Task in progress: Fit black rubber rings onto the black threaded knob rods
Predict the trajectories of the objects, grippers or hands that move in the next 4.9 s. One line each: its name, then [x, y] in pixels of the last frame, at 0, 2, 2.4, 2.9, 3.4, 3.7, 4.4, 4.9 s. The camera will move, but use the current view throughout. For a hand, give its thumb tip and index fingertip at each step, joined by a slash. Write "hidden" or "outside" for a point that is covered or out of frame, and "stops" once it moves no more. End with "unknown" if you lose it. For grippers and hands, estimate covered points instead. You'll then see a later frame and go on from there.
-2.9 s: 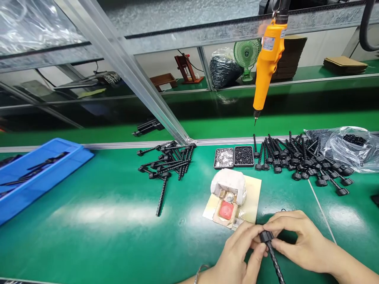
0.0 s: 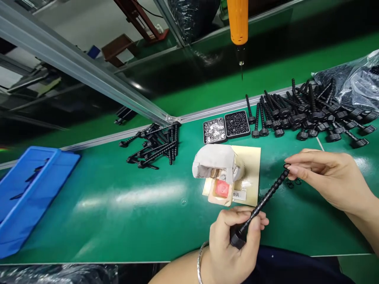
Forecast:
black threaded knob rod: [259, 207] [283, 216] [303, 206] [297, 236] [293, 248] [292, 253] [282, 236] [317, 93]
small black rubber ring: [287, 166] [273, 219] [284, 213] hidden hidden hidden hidden hidden
left hand: [255, 221]/[252, 221] [270, 223]/[264, 220] [274, 234]/[268, 215] [274, 221]/[269, 195] [272, 227]/[275, 207] [273, 225]/[275, 208] [269, 212]/[275, 216] [288, 236]/[293, 231]
right hand: [286, 170]/[284, 165] [279, 239]/[268, 227] [284, 224]/[277, 215] [284, 213]/[267, 215] [275, 239]/[263, 208] [271, 228]/[264, 210] [272, 214]/[261, 205] [320, 116]/[326, 109]

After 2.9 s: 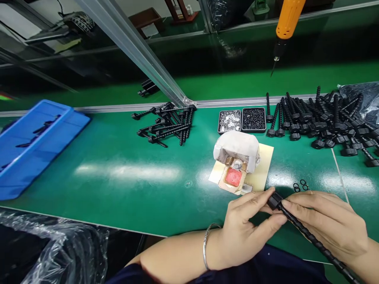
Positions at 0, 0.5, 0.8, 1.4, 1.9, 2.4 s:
black threaded knob rod: [308, 234] [300, 245] [297, 249] [287, 232] [347, 103] hidden
left hand: [283, 217]/[284, 190] [280, 222]/[286, 204] [281, 221]/[285, 205] [280, 208]/[282, 213] [292, 234]/[295, 232] outside/[262, 245]
right hand: [297, 211]/[281, 208] [284, 233]/[274, 203] [279, 223]/[272, 205] [279, 211]/[271, 200] [346, 126]/[351, 121] [296, 172]/[296, 173]

